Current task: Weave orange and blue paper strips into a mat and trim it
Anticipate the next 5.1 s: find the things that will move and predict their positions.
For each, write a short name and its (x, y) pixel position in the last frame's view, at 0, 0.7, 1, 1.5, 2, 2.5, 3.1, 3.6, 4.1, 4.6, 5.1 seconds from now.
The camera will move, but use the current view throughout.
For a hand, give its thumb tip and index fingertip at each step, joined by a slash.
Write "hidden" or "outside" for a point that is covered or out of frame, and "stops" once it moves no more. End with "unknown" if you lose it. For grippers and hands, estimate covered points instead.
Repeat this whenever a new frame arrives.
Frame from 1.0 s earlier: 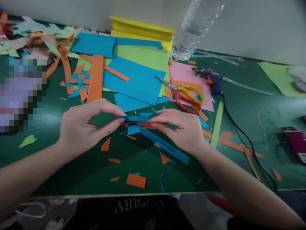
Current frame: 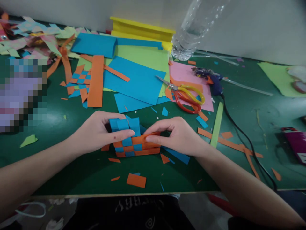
orange and blue woven paper mat: (134, 141) (131, 139) (130, 138) (132, 142) (132, 144) (132, 144) (132, 144) (137, 130) (138, 133) (141, 146) (143, 139)
right hand: (145, 139)/(143, 138) (147, 134)/(141, 133) (146, 135)/(141, 131) (144, 139)/(142, 140) (144, 140)/(141, 143) (145, 143)/(142, 144) (144, 146)/(141, 141) (149, 129)/(147, 129) (147, 134)/(147, 131) (144, 133)/(148, 136) (146, 128)/(151, 132)

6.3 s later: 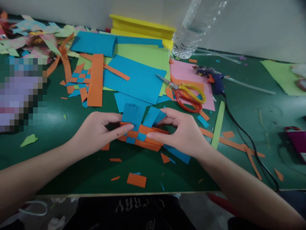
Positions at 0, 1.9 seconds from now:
orange and blue woven paper mat: (140, 130) (132, 138)
right hand: (145, 137)/(146, 118) (145, 137)/(143, 138)

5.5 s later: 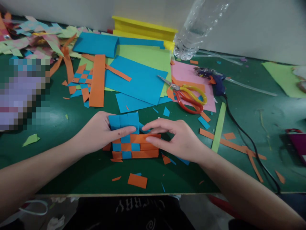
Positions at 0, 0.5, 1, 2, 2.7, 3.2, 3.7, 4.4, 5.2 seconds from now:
orange and blue woven paper mat: (132, 140) (132, 140) (132, 134) (134, 125) (132, 120) (132, 119) (131, 117) (130, 114) (128, 113)
right hand: (147, 139)/(141, 133) (147, 138)/(143, 132) (146, 139)/(147, 139) (148, 135)/(148, 128) (147, 134)/(153, 139) (148, 133)/(154, 139) (147, 136)/(149, 133) (147, 133)/(152, 139) (149, 130)/(154, 136)

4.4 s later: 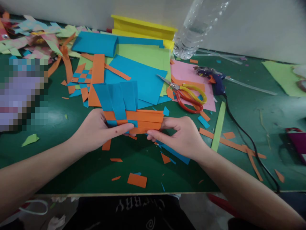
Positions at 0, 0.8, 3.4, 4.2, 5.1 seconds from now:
orange and blue woven paper mat: (129, 114) (128, 112) (130, 132) (130, 130) (135, 131)
left hand: (134, 126)/(134, 126) (134, 125)/(130, 129) (134, 123)/(133, 128) (131, 121)/(125, 131) (136, 124)/(107, 132)
right hand: (147, 133)/(151, 139) (148, 129)/(154, 136) (146, 137)/(145, 137) (148, 134)/(149, 135) (148, 132)/(150, 134)

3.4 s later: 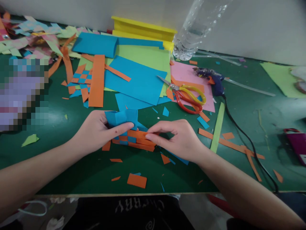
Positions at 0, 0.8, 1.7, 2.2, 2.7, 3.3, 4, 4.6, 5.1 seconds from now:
orange and blue woven paper mat: (130, 133) (130, 131) (135, 132) (140, 140) (138, 139) (138, 136) (142, 135) (139, 137) (138, 140)
long blue paper strip: (179, 158) (179, 158) (179, 158) (179, 158) (179, 158) (179, 158) (179, 158) (173, 126) (172, 123)
left hand: (133, 124)/(133, 129) (131, 121)/(125, 132) (136, 124)/(107, 132) (129, 116)/(128, 96) (137, 149)/(132, 143) (135, 154)/(122, 147) (134, 148)/(130, 143) (134, 136)/(135, 133) (134, 149)/(145, 129)
right hand: (146, 137)/(145, 138) (147, 134)/(148, 135) (148, 133)/(149, 135) (153, 131)/(155, 130) (145, 147)/(143, 138) (143, 156)/(141, 137) (166, 145)/(174, 131) (165, 121)/(163, 116) (159, 135)/(159, 126)

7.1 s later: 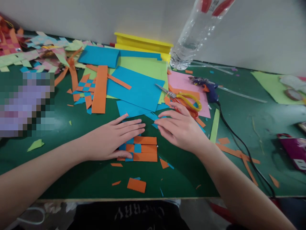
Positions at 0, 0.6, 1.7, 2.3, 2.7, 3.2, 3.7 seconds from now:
scissors with red and yellow handles: (180, 99) (180, 99) (179, 99) (180, 98) (183, 94) (163, 129) (168, 133)
left hand: (134, 159)/(145, 132) (133, 167)/(145, 132) (134, 161)/(132, 157) (132, 167)/(129, 160) (131, 160)/(129, 156) (131, 152)/(127, 145) (131, 153)/(127, 144)
right hand: (159, 127)/(155, 126) (150, 144)/(153, 137) (183, 103)/(183, 95) (181, 105)/(184, 97) (183, 106)/(188, 93) (168, 135)/(164, 120) (173, 138)/(168, 126)

